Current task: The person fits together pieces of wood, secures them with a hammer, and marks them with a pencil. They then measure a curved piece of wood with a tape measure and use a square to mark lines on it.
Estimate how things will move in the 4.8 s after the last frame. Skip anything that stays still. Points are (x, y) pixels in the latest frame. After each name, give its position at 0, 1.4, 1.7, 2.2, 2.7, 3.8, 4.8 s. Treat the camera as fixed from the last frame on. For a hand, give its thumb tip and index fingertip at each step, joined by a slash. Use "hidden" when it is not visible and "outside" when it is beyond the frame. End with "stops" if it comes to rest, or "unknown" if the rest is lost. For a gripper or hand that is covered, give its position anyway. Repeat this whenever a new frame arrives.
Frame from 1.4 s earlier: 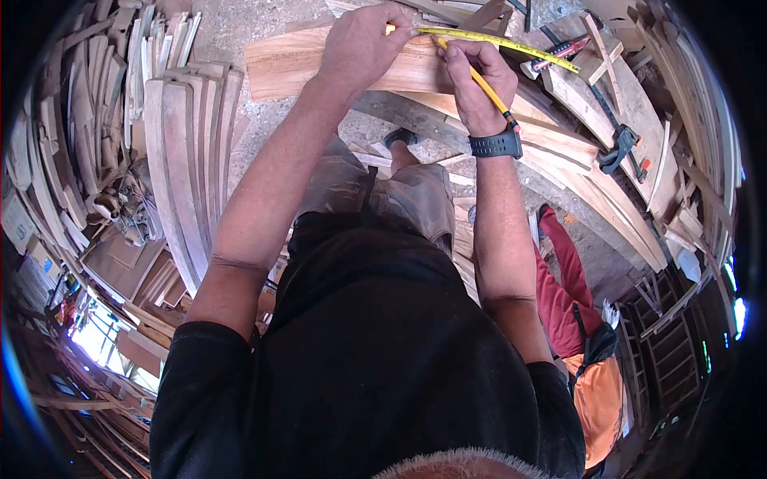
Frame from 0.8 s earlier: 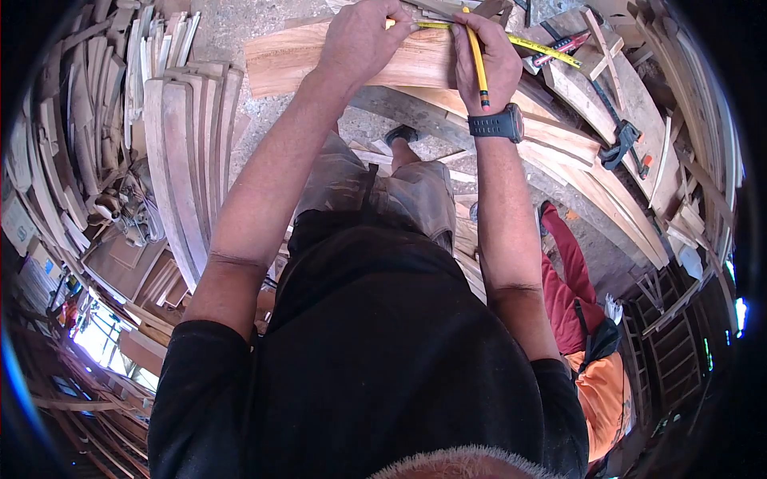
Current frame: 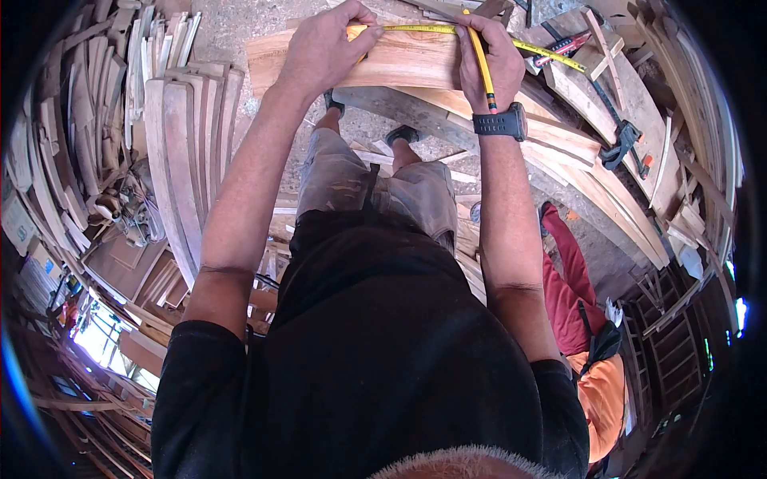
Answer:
yellow pencil: (483, 65) (498, 77) (487, 75) (490, 73) (487, 71) stops
right hand: (458, 21)/(461, 14) (472, 35)/(469, 30) (463, 36)/(457, 49) (469, 33)/(458, 47) (465, 33)/(457, 47) (454, 31)/(451, 45) (453, 30)/(450, 44)

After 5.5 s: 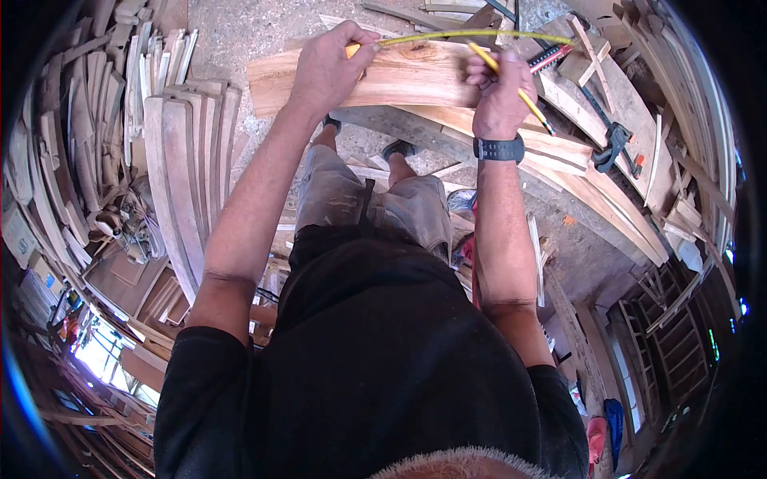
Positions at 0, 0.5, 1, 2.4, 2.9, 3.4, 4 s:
yellow tape measure: (352, 50) (431, 189) (457, 213) (625, 107) stops
yellow pencil: (514, 87) (469, 212) (495, 230) (595, 173) (568, 168) (526, 161) (503, 131)
triangular metal square: hidden (542, 22) (542, 22) (533, 22) outside outside (446, 66)
left hand: (375, 42)/(366, 44) (466, 149)/(468, 159) (508, 205)/(516, 208) (545, 6)/outside unknown
right hand: (516, 50)/(493, 53) (455, 197)/(459, 165) (487, 208)/(479, 196) (598, 154)/(605, 152) unknown

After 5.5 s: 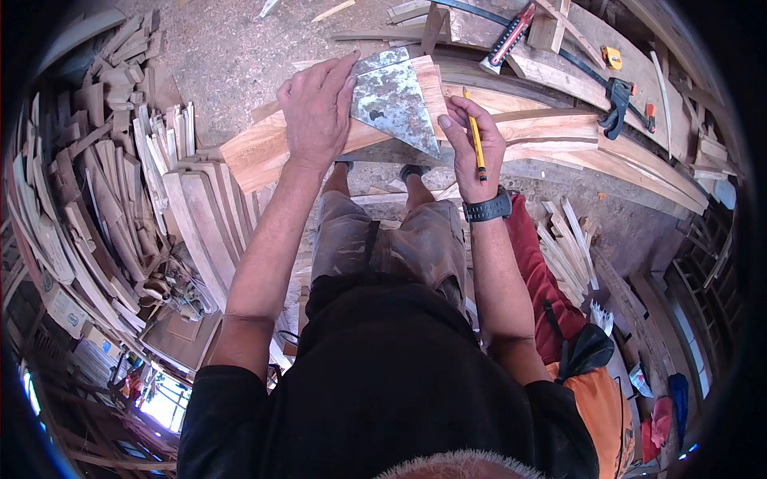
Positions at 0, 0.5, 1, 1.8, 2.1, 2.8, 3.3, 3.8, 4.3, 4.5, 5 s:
yellow pencil: (476, 138) (475, 138) (475, 137) (456, 116) (465, 144) (478, 137) (463, 131) (466, 132) (467, 133) (466, 133) (404, 140)
triangular metal square: (397, 98) (397, 98) (397, 98) (396, 100) (396, 102) (396, 100) (304, 124) (342, 118) stops
left hand: (352, 77)/(357, 52) (353, 76)/(358, 51) (354, 76)/(361, 52) (355, 79)/(359, 55) (354, 80)/(360, 56) (352, 77)/(357, 52) (262, 109)/(266, 92) (300, 97)/(302, 78) (309, 99)/(305, 80) (306, 98)/(303, 80) (315, 102)/(302, 80)

